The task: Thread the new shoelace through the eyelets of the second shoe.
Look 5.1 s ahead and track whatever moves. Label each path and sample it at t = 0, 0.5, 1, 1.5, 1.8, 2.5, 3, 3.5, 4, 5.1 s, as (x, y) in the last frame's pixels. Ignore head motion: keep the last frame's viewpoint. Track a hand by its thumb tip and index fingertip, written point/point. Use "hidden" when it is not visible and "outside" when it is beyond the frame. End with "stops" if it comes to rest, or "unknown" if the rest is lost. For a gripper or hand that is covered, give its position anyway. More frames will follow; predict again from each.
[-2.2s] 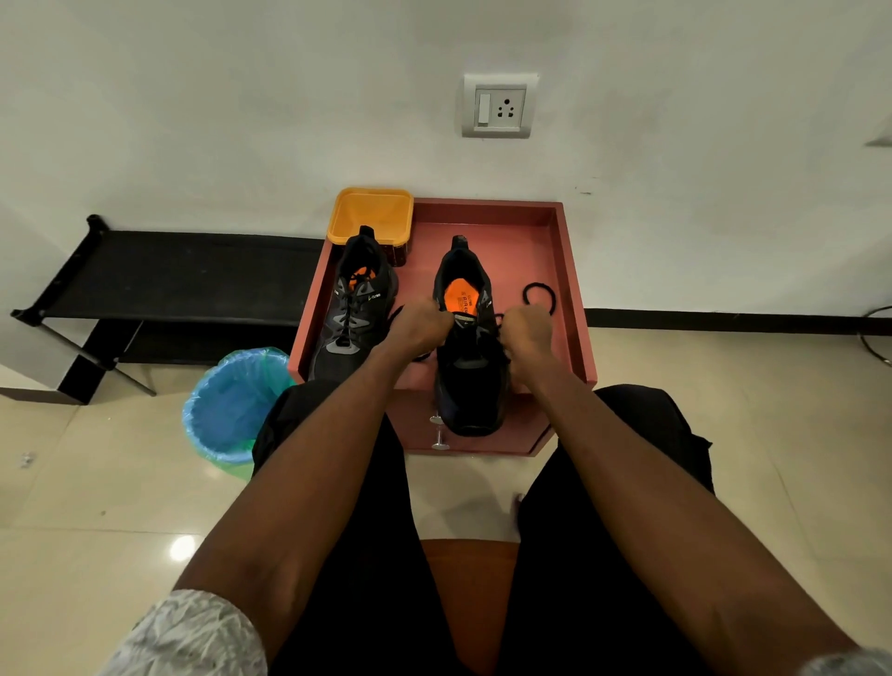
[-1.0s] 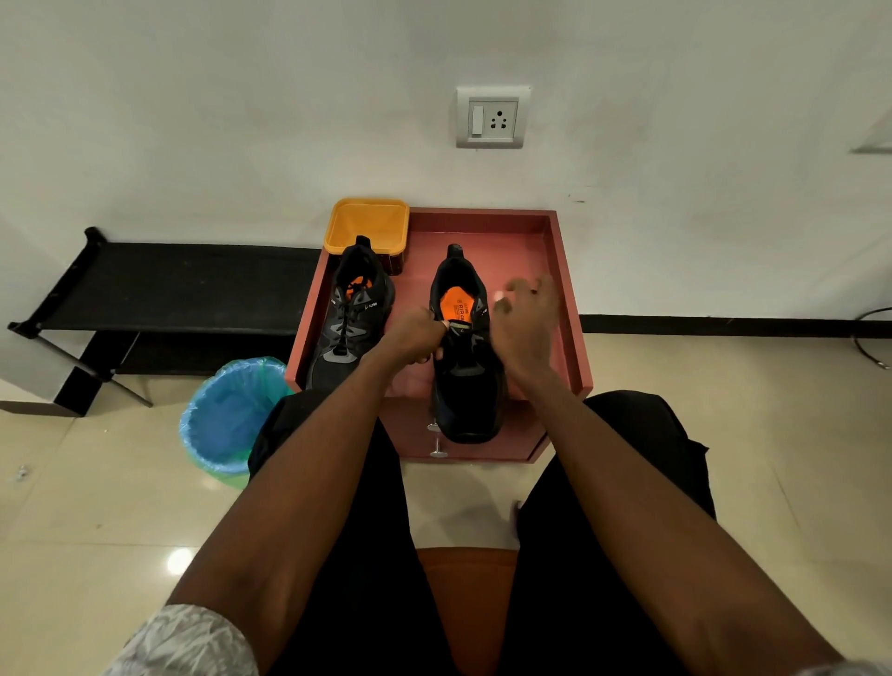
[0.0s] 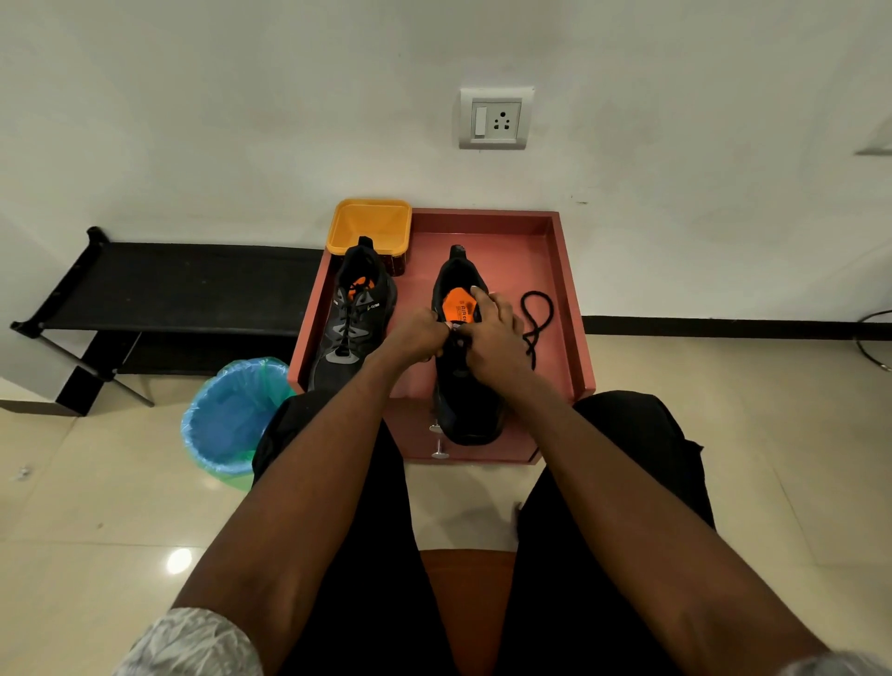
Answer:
black shoelace: (527, 323) (517, 328) (534, 323) (543, 331) (543, 331) (536, 327) (498, 325) (540, 331) (475, 326) (558, 350)
left hand: (448, 324)/(447, 340) (445, 324)/(442, 341) (443, 328)/(447, 340) (456, 327)/(448, 336) (446, 330)/(443, 336) (471, 340)/(469, 344) (418, 317)/(418, 300) (446, 307)/(448, 316) (459, 327)/(465, 311) (455, 321)/(441, 311)
right hand: (465, 343)/(457, 335) (532, 311)/(539, 287) (501, 322)/(492, 323) (474, 323)/(496, 316) (488, 322)/(501, 304) (496, 325)/(480, 312) (490, 322)/(483, 316) (483, 321)/(475, 317) (492, 316)/(481, 316) (475, 329)/(481, 316)

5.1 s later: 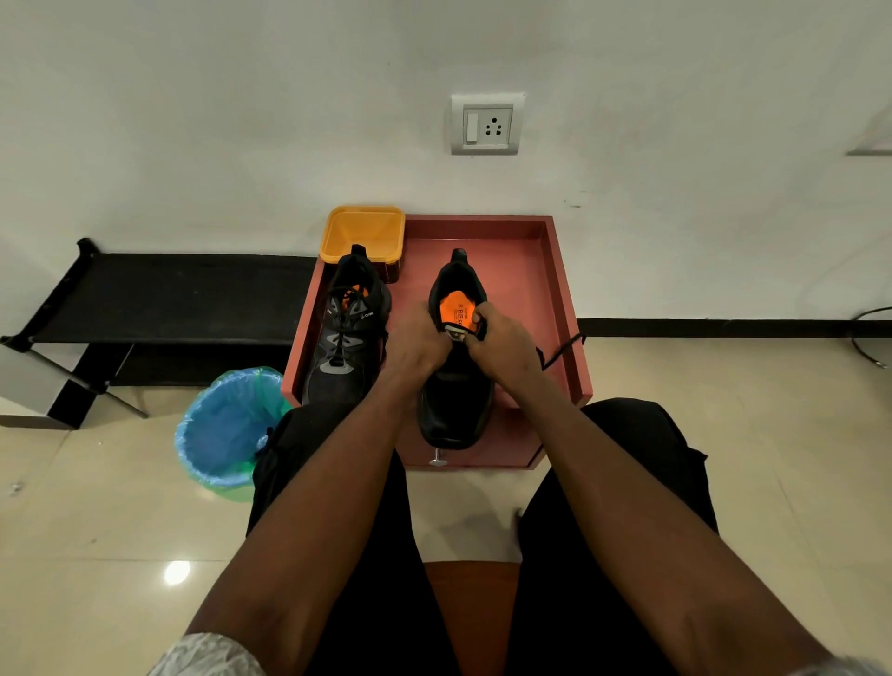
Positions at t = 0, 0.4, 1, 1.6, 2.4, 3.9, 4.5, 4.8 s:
black shoelace: (553, 357) (501, 367) (472, 346) (423, 335) (457, 329) (460, 328) (414, 343) (407, 360)
left hand: (449, 329)/(436, 319) (417, 336)/(400, 306) (467, 349)/(465, 356) (399, 334)/(396, 337) (447, 331)/(437, 337) (450, 325)/(459, 309) (393, 311)/(404, 306) (389, 300)/(390, 286)
right hand: (470, 336)/(476, 323) (494, 336)/(489, 325) (480, 337)/(472, 322) (480, 329)/(482, 323) (477, 329)/(470, 319) (478, 325)/(470, 315) stops

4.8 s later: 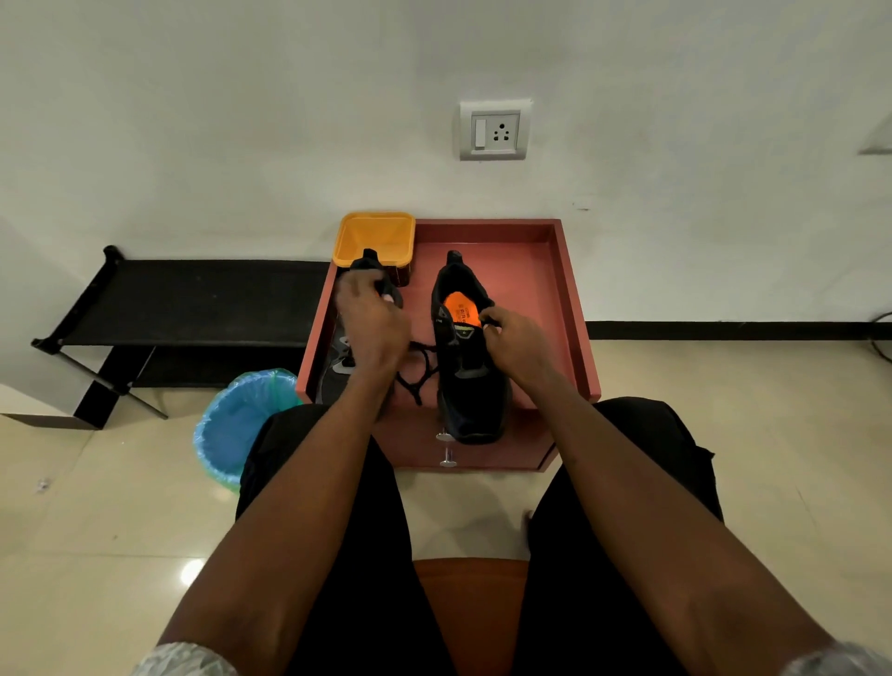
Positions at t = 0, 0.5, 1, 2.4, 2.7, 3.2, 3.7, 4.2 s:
black shoelace: (417, 360) (407, 348) (412, 372) (413, 394) (497, 348) (422, 389) (506, 344) (424, 392)
left hand: (399, 301)/(400, 288) (459, 334)/(458, 345) (385, 383)/(381, 390) (442, 336)/(437, 351) (441, 338)/(435, 355) (446, 330)/(440, 352) stops
right hand: (492, 325)/(483, 317) (484, 327)/(477, 315) (479, 337)/(477, 321) (468, 348)/(462, 348) (516, 350)/(506, 343) (469, 355)/(461, 343) (555, 333)/(567, 321) (482, 332)/(480, 338)

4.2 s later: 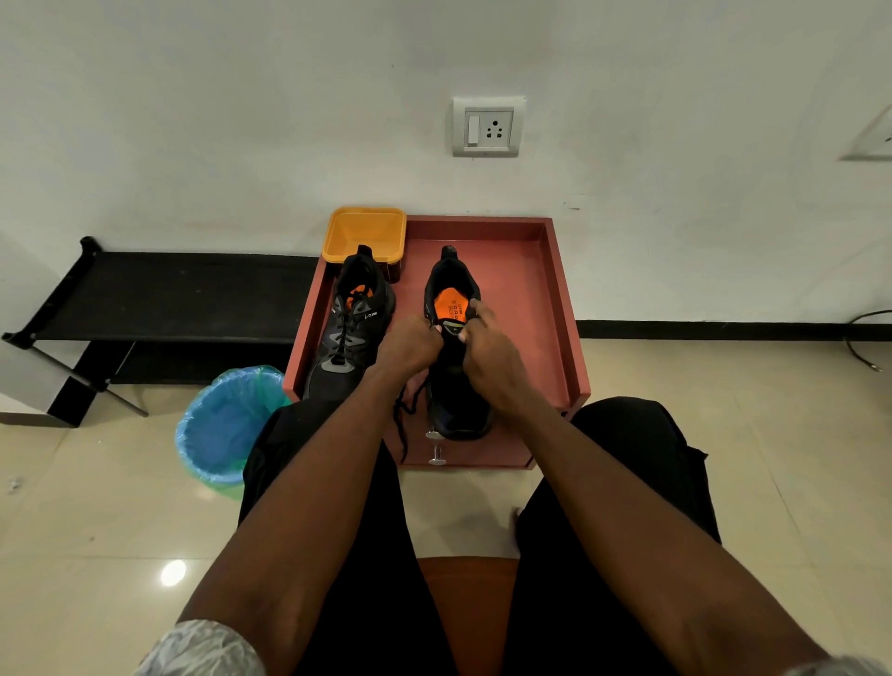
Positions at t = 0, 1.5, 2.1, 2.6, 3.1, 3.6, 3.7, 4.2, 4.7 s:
black shoelace: (415, 390) (509, 340) (522, 349) (523, 351) (518, 349) (500, 330) (511, 339) (519, 347) (493, 332)
right hand: (474, 330)/(472, 335) (463, 344)/(459, 338) (465, 355)/(455, 347) (493, 345)/(486, 346) (461, 361)/(450, 345) (514, 331)/(505, 328) (531, 335)/(526, 332) (467, 354)/(465, 348) (500, 327)/(492, 307)

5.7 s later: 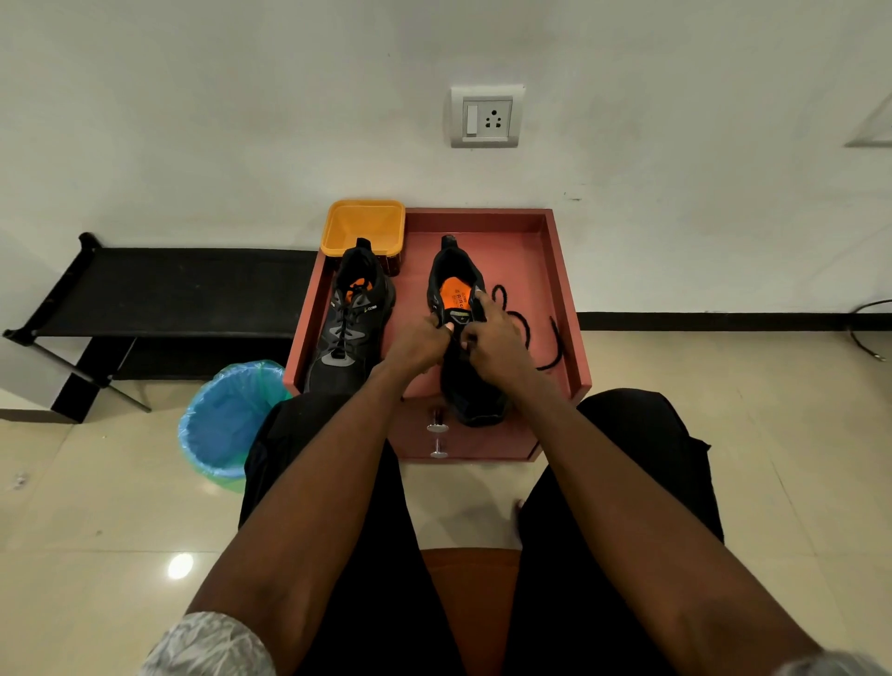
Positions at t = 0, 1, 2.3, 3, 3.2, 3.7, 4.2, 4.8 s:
black shoelace: (511, 323) (529, 325) (458, 351) (423, 313) (468, 326) (474, 338) (461, 351) (402, 324)
left hand: (448, 323)/(447, 334) (450, 322)/(447, 331) (451, 315)/(449, 324) (388, 312)/(368, 304) (449, 323)/(451, 289) (455, 334)/(462, 334) (461, 361)/(457, 343) (384, 284)/(392, 291)
right hand: (469, 347)/(466, 344) (490, 331)/(487, 327) (487, 374)/(483, 380) (526, 334)/(520, 344) (513, 334)/(506, 341) (475, 329)/(488, 337) (471, 329)/(491, 342) (477, 326)/(487, 335)

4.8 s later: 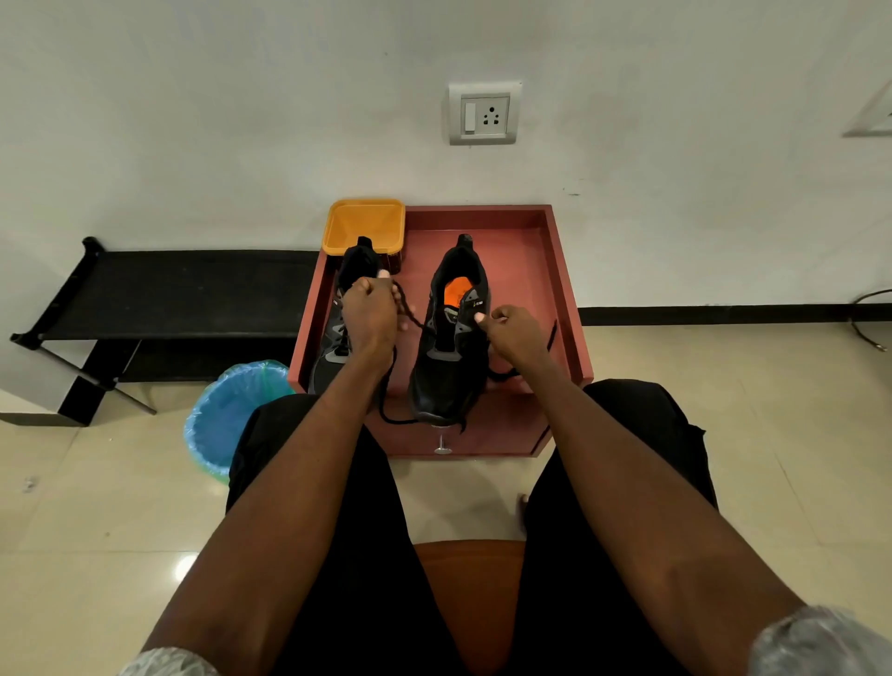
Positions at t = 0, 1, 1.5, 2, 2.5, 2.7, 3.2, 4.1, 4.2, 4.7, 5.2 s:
black sneaker with orange tongue label: (453, 337) (460, 318) (455, 328) (460, 326) (454, 328) stops
black shoelace: (404, 321) (390, 322) (400, 376) (412, 371) (407, 341) (424, 319) (391, 337) (418, 355) (413, 320) (375, 299) (348, 302)
left hand: (386, 281)/(394, 288) (357, 288)/(364, 283) (433, 313)/(440, 318) (433, 307)/(440, 322) (410, 298)/(416, 307) (454, 337)/(456, 341) (356, 299)/(366, 297) (427, 315)/(441, 325) (404, 301)/(417, 302) (345, 268)/(349, 277) (342, 305)/(353, 302)
right hand: (479, 321)/(489, 331) (480, 308)/(487, 317) (469, 313)/(468, 318) (477, 313)/(486, 328) (469, 313)/(466, 321) (472, 315)/(468, 321) (469, 313)/(477, 328) (467, 312)/(470, 327) (470, 312)/(475, 328) (383, 376)/(377, 351) (456, 319)/(463, 321)

